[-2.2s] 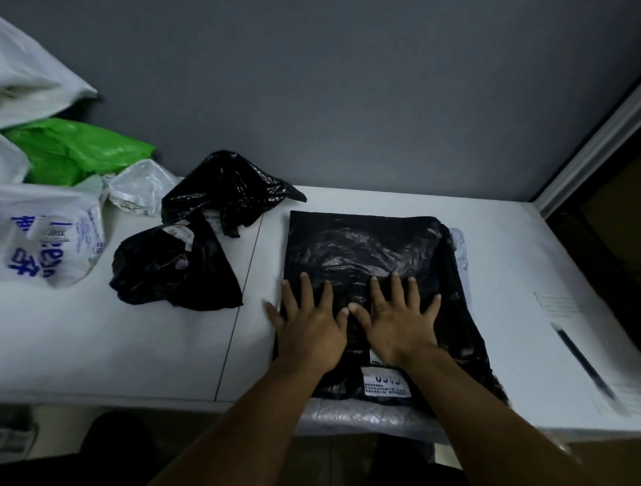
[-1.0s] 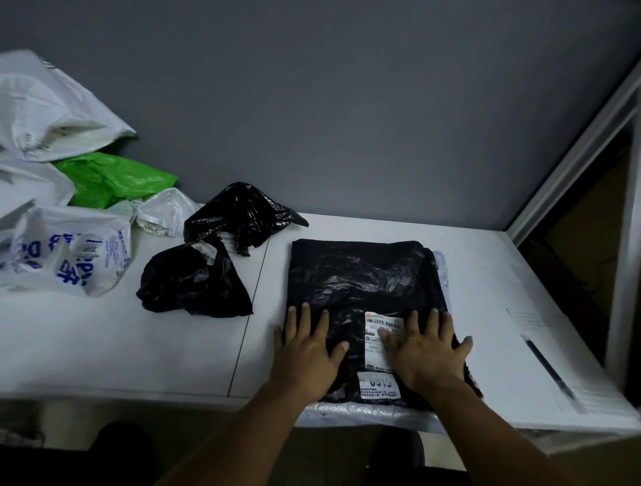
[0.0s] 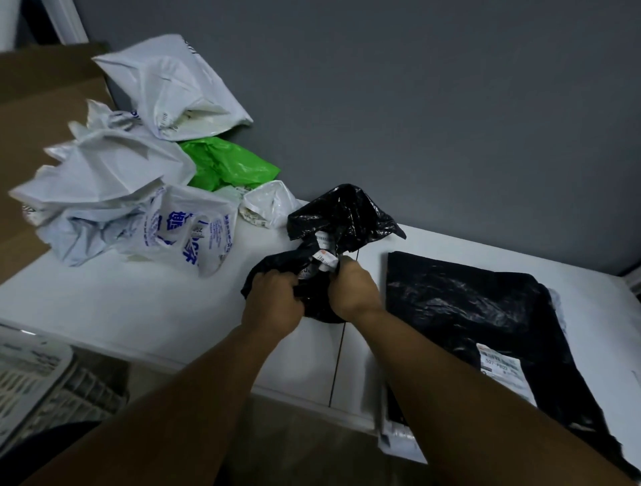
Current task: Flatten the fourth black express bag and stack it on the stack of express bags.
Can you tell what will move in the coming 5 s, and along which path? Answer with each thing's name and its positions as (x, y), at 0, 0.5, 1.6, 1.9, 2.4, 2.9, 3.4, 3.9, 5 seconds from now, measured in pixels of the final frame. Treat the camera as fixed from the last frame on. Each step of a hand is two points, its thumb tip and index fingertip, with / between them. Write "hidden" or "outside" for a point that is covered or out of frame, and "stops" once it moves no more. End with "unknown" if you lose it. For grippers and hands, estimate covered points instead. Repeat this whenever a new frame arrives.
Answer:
black plastic mailer bag: (303, 281) (338, 278) (366, 250) (374, 232) (411, 243) (394, 279) (395, 265) (428, 206) (446, 202)
left hand: (293, 297)/(296, 293) (332, 233)/(347, 250) (310, 220)/(314, 213) (344, 211)/(351, 203) (344, 175)/(395, 201) (350, 227)/(353, 226) (317, 215)/(320, 210) (348, 229)/(364, 215) (374, 240)/(377, 232)
right hand: (336, 275)/(336, 269) (384, 241)/(387, 236) (462, 256)/(460, 263) (458, 243)/(463, 245) (461, 265)/(478, 269) (468, 270)/(479, 283) (504, 266)/(499, 277) (501, 261)/(509, 264) (482, 274)/(467, 272)

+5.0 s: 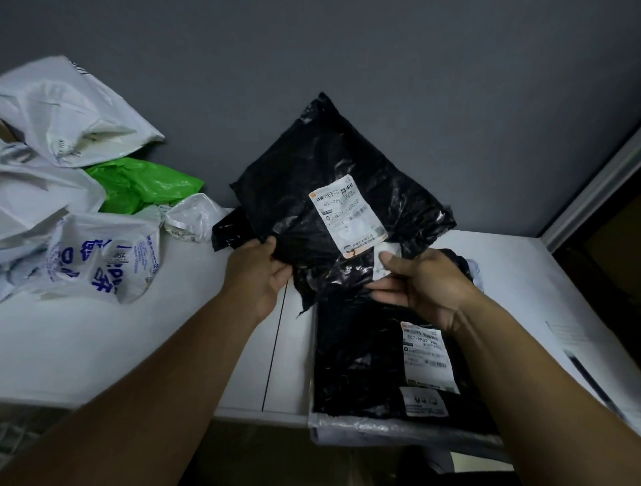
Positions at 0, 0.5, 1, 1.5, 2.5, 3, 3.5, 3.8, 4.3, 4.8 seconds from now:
black plastic mailer bag: (335, 195) (385, 309) (399, 330) (396, 326) (360, 335) stops
glossy black bubble mailer: (232, 230) (232, 230) (232, 230) (232, 230) (232, 230) (232, 230) (232, 230) (245, 217) (205, 214) (244, 229)
left hand: (280, 241)/(284, 233) (315, 269)/(325, 272) (327, 323)/(320, 305) (357, 276)/(354, 252) (373, 279)/(362, 259) (333, 262)/(318, 243) (222, 268)/(213, 248) (221, 263)/(209, 246) (203, 243)/(197, 234) (216, 219)/(225, 223)
right hand: (380, 259)/(369, 259) (437, 281)/(429, 291) (453, 315)/(449, 315) (407, 262)/(413, 249) (382, 280)/(394, 262) (368, 258)/(383, 243) (263, 261)/(265, 244) (258, 267)/(259, 258) (271, 228)/(270, 225) (290, 238)/(292, 238)

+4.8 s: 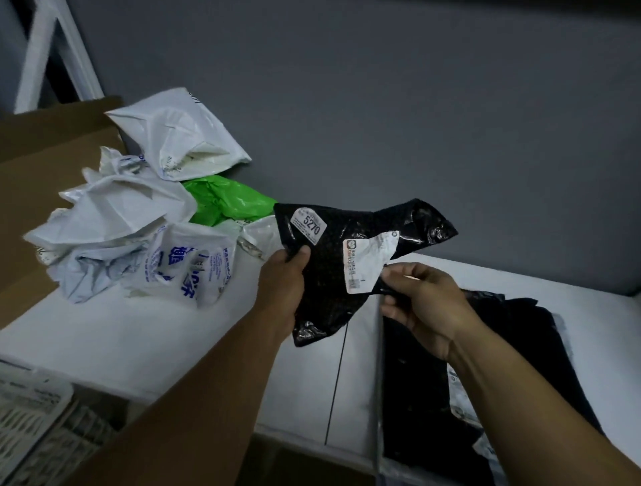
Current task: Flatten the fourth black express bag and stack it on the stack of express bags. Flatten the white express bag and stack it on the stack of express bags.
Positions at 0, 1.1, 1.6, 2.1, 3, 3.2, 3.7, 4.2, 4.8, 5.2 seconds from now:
glossy black bubble mailer: (351, 261) (403, 291) (416, 348) (456, 354) (466, 373) (471, 372) (465, 371) stops
left hand: (309, 244)/(314, 248) (311, 271)/(311, 261) (373, 285)/(373, 300) (389, 299)/(385, 312) (410, 335)/(395, 317) (431, 323)/(424, 294) (446, 329)/(439, 305) (442, 331)/(435, 308) (439, 312)/(423, 285) (346, 286)/(332, 255)
right hand: (381, 272)/(382, 272) (457, 282)/(457, 268) (466, 299)/(459, 291) (506, 333)/(508, 328) (516, 350)/(540, 347) (495, 324)/(505, 310) (452, 329)/(460, 307) (450, 330)/(459, 309) (452, 312)/(464, 292) (373, 276)/(389, 254)

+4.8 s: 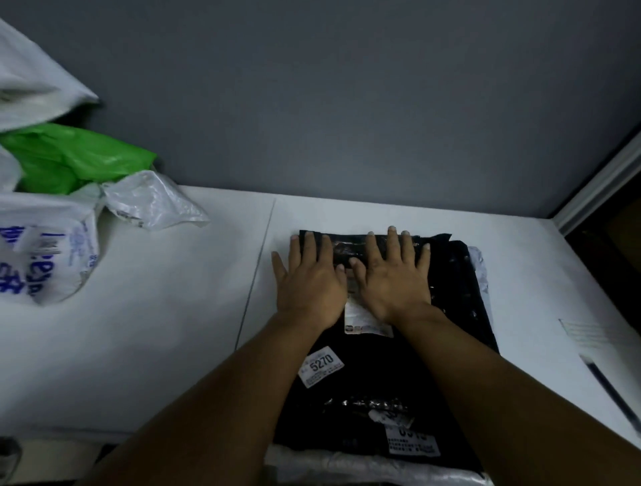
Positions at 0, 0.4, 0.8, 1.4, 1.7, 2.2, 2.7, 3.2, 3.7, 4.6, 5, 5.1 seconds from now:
white mailer with blue lettering: (45, 246) (45, 246) (45, 246) (65, 233) (67, 238) (133, 248) (208, 246) (232, 257) (237, 260) (275, 273) (274, 263) (281, 250)
left hand: (339, 260)/(324, 231) (195, 248)/(177, 208) (13, 286)/outside outside outside outside (112, 214)/(135, 231) (121, 235)/(128, 243) (122, 219)/(128, 216) (126, 217)/(127, 217) (138, 198)/(148, 221) (160, 219)/(158, 226)
right hand: (356, 258)/(373, 232) (231, 229)/(263, 198) (100, 263)/(129, 250) outside (12, 257)/(30, 264) (96, 241)/(107, 253) (222, 266)/(237, 260) (303, 223)/(298, 232) (305, 241)/(295, 246) (375, 179)/(362, 201) (329, 199)/(329, 189) (344, 182)/(345, 174)

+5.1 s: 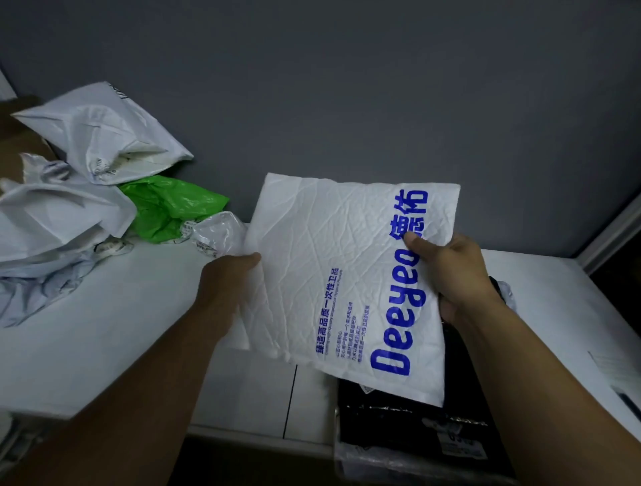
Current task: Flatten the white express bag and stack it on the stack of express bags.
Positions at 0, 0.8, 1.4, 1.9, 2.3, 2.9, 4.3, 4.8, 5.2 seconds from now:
white mailer with blue lettering: (343, 281) (299, 288) (415, 330) (429, 350) (427, 342) (422, 344) stops
stack of flattened mailer bags: (416, 449) (416, 449) (416, 449) (416, 449) (416, 449) (416, 449) (416, 449) (416, 449) (430, 462)
left hand: (259, 254)/(252, 259) (250, 253)/(253, 242) (349, 298)/(341, 284) (360, 323)/(357, 306) (360, 318)/(356, 306) (417, 295)/(404, 269) (414, 313)/(397, 286) (394, 303)/(377, 273) (371, 303)/(347, 308)
right hand: (408, 232)/(407, 226) (332, 266)/(342, 249) (452, 306)/(480, 298) (465, 333)/(509, 287) (464, 323)/(502, 299) (423, 299)/(430, 276) (418, 315)/(425, 294) (416, 307)/(428, 285) (399, 281)/(408, 267)

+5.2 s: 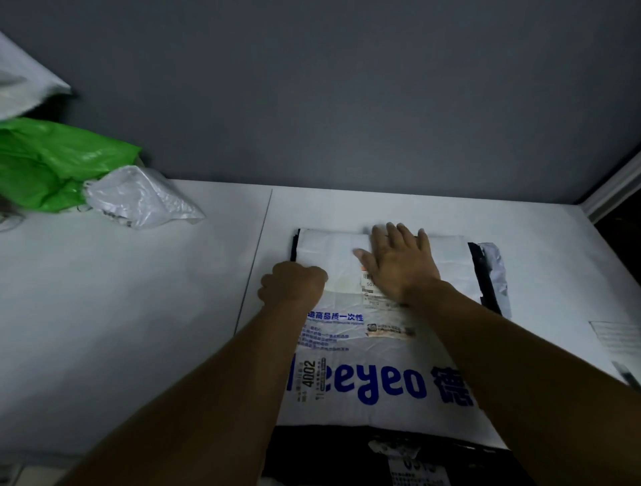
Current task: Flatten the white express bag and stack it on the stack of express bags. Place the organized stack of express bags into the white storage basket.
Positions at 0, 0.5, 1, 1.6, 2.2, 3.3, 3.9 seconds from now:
white mailer with blue lettering: (386, 331) (379, 330) (392, 335) (385, 344) (367, 428) hidden hidden
stack of flattened mailer bags: (391, 463) (385, 460) (394, 459) outside outside hidden hidden
left hand: (325, 277)/(299, 282) (330, 273)/(310, 275) (330, 282)/(317, 267) (326, 287)/(313, 265) (252, 317)/(248, 282) unknown
right hand: (361, 248)/(375, 227) (361, 252)/(375, 236) (356, 242)/(377, 236) (366, 254)/(386, 257) (336, 196)/(378, 173) unknown

